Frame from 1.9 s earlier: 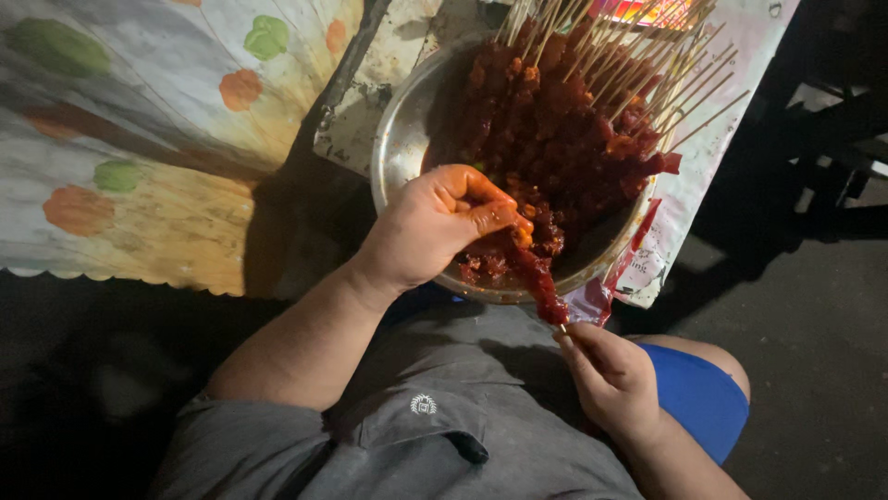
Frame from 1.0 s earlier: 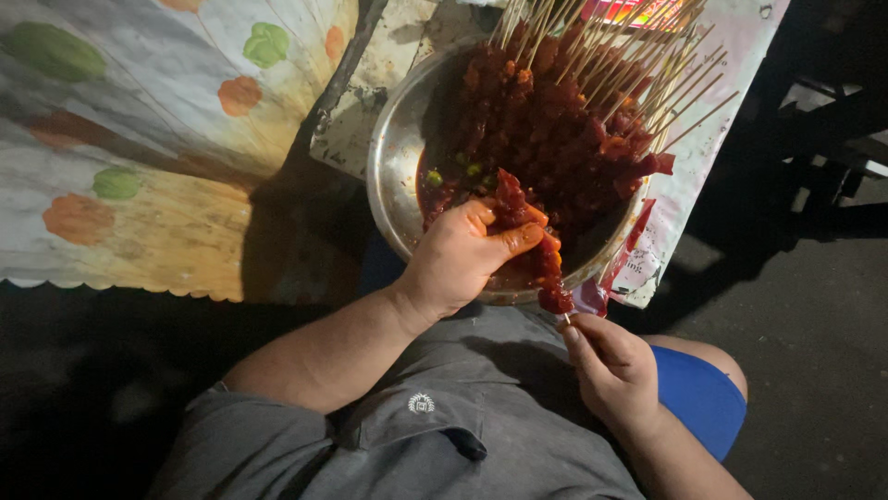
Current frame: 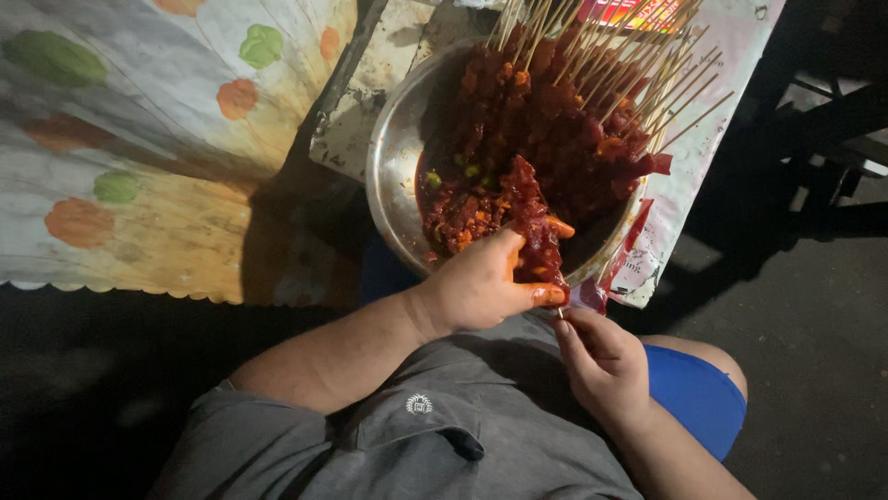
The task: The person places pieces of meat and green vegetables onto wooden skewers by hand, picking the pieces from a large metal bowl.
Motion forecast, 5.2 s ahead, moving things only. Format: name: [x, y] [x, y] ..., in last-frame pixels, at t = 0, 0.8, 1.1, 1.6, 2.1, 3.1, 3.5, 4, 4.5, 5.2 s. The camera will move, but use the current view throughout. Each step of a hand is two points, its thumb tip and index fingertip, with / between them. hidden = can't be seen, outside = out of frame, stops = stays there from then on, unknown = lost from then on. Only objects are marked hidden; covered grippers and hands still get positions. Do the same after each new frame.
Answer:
wooden skewer filled with red meat: [537, 233] [515, 253] [469, 126] [467, 91] stops
left hand: [557, 296]/[567, 236] [506, 252]/[523, 233] [450, 144]/[444, 136] [450, 102]/[445, 100] [491, 221]/[481, 190] [454, 205]/[450, 187] [444, 197]/[441, 180] [445, 196]/[441, 173] [500, 270]/[551, 214] [469, 258]/[473, 231]
right hand: [560, 328]/[558, 317] [571, 324]/[548, 325] [597, 322]/[558, 320] [603, 319]/[576, 316] [668, 267]/[666, 263] [656, 121]/[669, 142] [681, 94]/[672, 103] [721, 74]/[717, 74] outside/[846, 147] [645, 311]/[627, 298]

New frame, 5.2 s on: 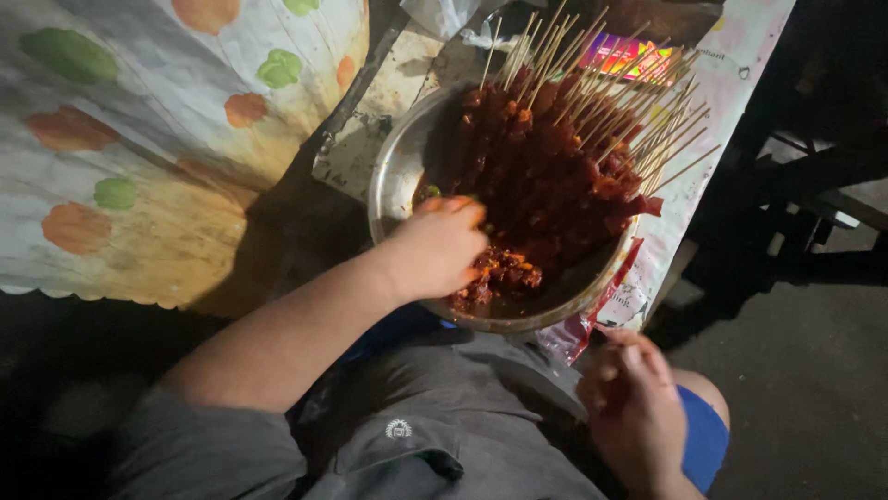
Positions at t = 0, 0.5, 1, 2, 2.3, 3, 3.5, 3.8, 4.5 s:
thin wooden skewer: hidden [675, 332] [643, 311] [626, 311] [606, 304] [581, 288] [585, 285] [603, 282] [626, 282]
large metal bowl: [505, 203] [505, 203] [505, 203] [505, 203] [505, 203] [505, 203] [508, 200] [516, 211] [539, 220]
left hand: [466, 281]/[472, 255] [513, 296]/[518, 289] [435, 283]/[470, 245] [473, 266]/[466, 255] [500, 295]/[526, 232] [438, 275]/[451, 268] [382, 155]/[360, 157] [389, 189]/[379, 195] [414, 218]/[409, 224]
right hand: [637, 344]/[619, 331] [648, 381]/[632, 360] [628, 363]/[613, 339] [620, 361]/[599, 346] [605, 356]/[588, 339] [590, 341]/[574, 327] [589, 339]/[578, 332] [603, 338]/[590, 329] [622, 335]/[609, 328]

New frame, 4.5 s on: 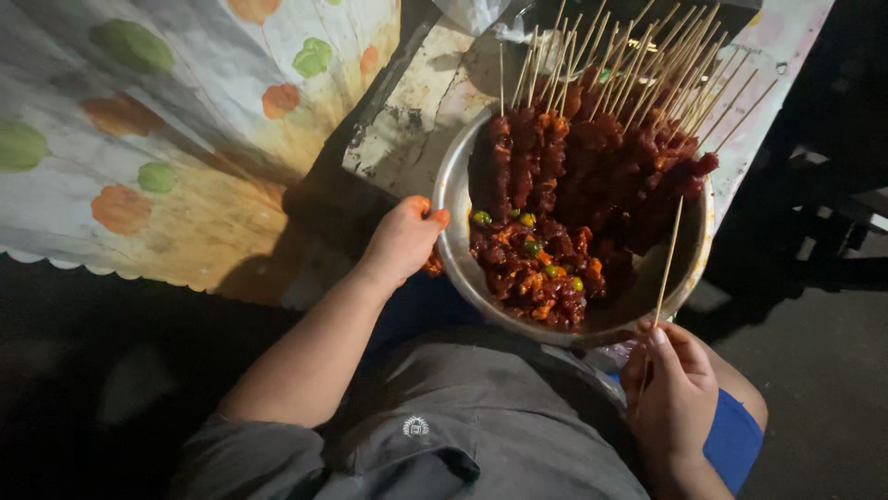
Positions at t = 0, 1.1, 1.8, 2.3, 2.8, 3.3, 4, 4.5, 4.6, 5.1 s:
thin wooden skewer: [665, 278] [753, 299] [670, 322] [607, 294] [624, 289] [615, 292] [597, 300] [574, 299] stops
red marinated meat piece: hidden hidden hidden hidden [534, 245] [519, 241] [535, 233] [549, 227] stops
left hand: [448, 211]/[442, 217] [457, 196]/[450, 197] [452, 195]/[402, 167] [551, 304]/[568, 302] [547, 259]/[556, 252] [542, 253]/[534, 239] [544, 241]/[556, 231] [540, 209]/[554, 223] [542, 212]/[554, 227] [550, 233]/[561, 228]
right hand: [660, 331]/[646, 324] [716, 331]/[709, 324] [675, 336]/[661, 327] [624, 356]/[611, 357] [633, 353]/[619, 346] [626, 355]/[611, 349] [612, 361]/[602, 347] [596, 371]/[591, 356] stops

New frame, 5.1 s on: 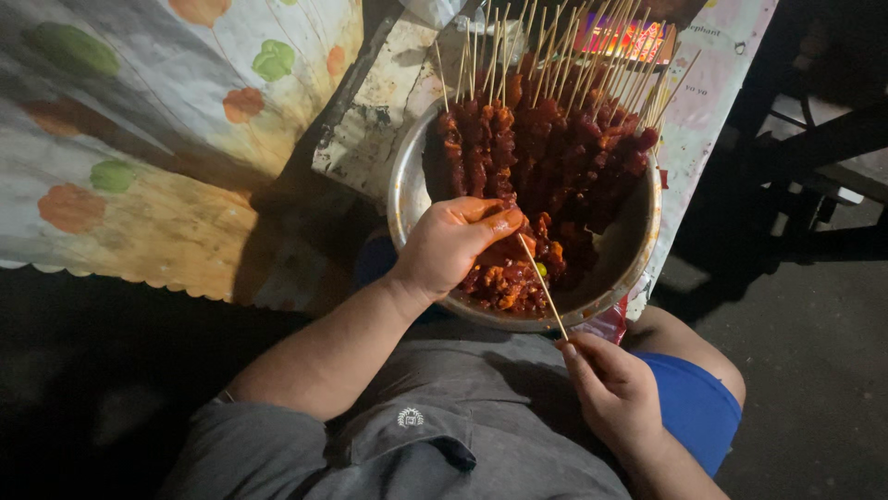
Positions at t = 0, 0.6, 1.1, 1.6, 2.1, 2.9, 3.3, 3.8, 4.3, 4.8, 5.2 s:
red marinated meat piece: [512, 217] [514, 222] [509, 231] [513, 243] [528, 236] [533, 225] [533, 231] [532, 228] [535, 240] [545, 245] [544, 257]
left hand: [510, 220]/[522, 215] [506, 203]/[525, 201] [508, 209]/[520, 208] [521, 231]/[530, 228] [506, 222]/[527, 210] [519, 209]/[532, 206] [523, 226]/[532, 219] [515, 210]/[534, 196] [532, 218]/[548, 209] [538, 228]/[549, 228] [540, 242]/[550, 240]

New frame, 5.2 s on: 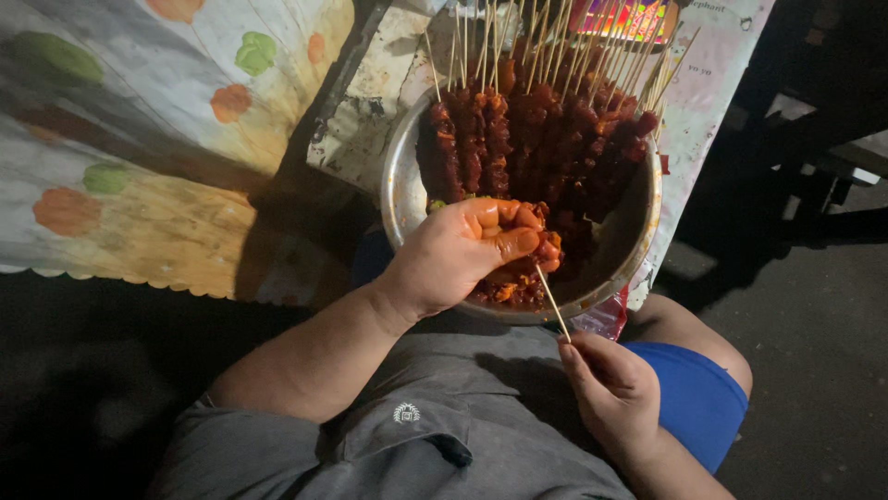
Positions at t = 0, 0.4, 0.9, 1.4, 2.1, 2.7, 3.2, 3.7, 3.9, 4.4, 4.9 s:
thin wooden skewer: [547, 289] [550, 295] [560, 278] [569, 267] [569, 267] [566, 270] [562, 275] [538, 275] [534, 278] stops
red marinated meat piece: [536, 250] [549, 269] [562, 271] [570, 267] [569, 267] [564, 269] [562, 273] [541, 282] [537, 285] stops
red marinated meat piece: hidden hidden hidden hidden [478, 230] [504, 232] [487, 201] [490, 201] [489, 192] [495, 198] [501, 210]
left hand: [530, 235]/[542, 232] [537, 255]/[554, 255] [544, 267]/[554, 237] [447, 242]/[447, 244] [485, 238]/[484, 223] [501, 244]/[520, 224] [492, 194]/[503, 184] [486, 184]/[500, 175] [494, 191]/[504, 178] [494, 197]/[511, 190] [497, 196]/[516, 196]
right hand: [566, 352]/[565, 344] [569, 358]/[560, 357] [572, 343]/[568, 334] [582, 338]/[576, 325] [584, 337]/[573, 330] [582, 342]/[571, 331] [578, 346]/[571, 331] [566, 350]/[559, 340] stops

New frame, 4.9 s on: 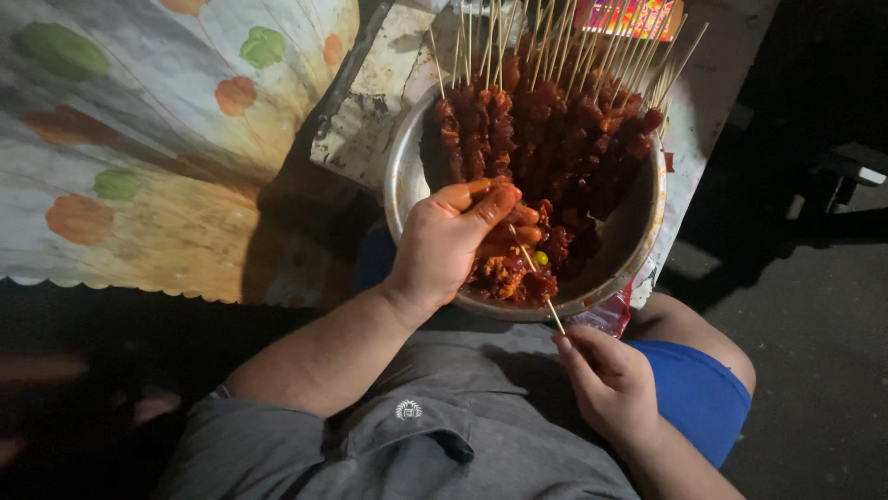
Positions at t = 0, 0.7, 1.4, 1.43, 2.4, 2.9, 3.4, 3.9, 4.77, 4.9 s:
thin wooden skewer: [537, 278] [541, 275] [544, 283] [545, 284] [550, 289] [554, 269] [555, 261] [576, 256] [564, 260] [559, 261]
red marinated meat piece: [540, 285] [543, 284] [547, 290] [548, 291] [552, 293] [558, 272] [566, 294] [580, 287] [572, 290] [566, 292]
red marinated meat piece: [505, 206] [515, 211] [527, 231] [527, 233] [541, 265] [547, 234] [545, 228] [571, 223] [556, 228] [550, 231]
left hand: [501, 192]/[520, 192] [510, 207]/[533, 207] [518, 219]/[545, 223] [520, 221]/[545, 224] [549, 261]/[571, 259] [555, 258]/[567, 237] [572, 284]/[588, 261] [522, 266]/[504, 254] [493, 198]/[502, 192] [496, 200]/[501, 196]
right hand: [563, 347]/[561, 337] [562, 344]/[563, 336] [566, 345]/[565, 337] [566, 346]/[565, 337] [573, 356]/[566, 349] [571, 340]/[561, 331] [571, 339]/[564, 332] [589, 338]/[579, 328] [583, 341]/[576, 329] [581, 342]/[573, 329]

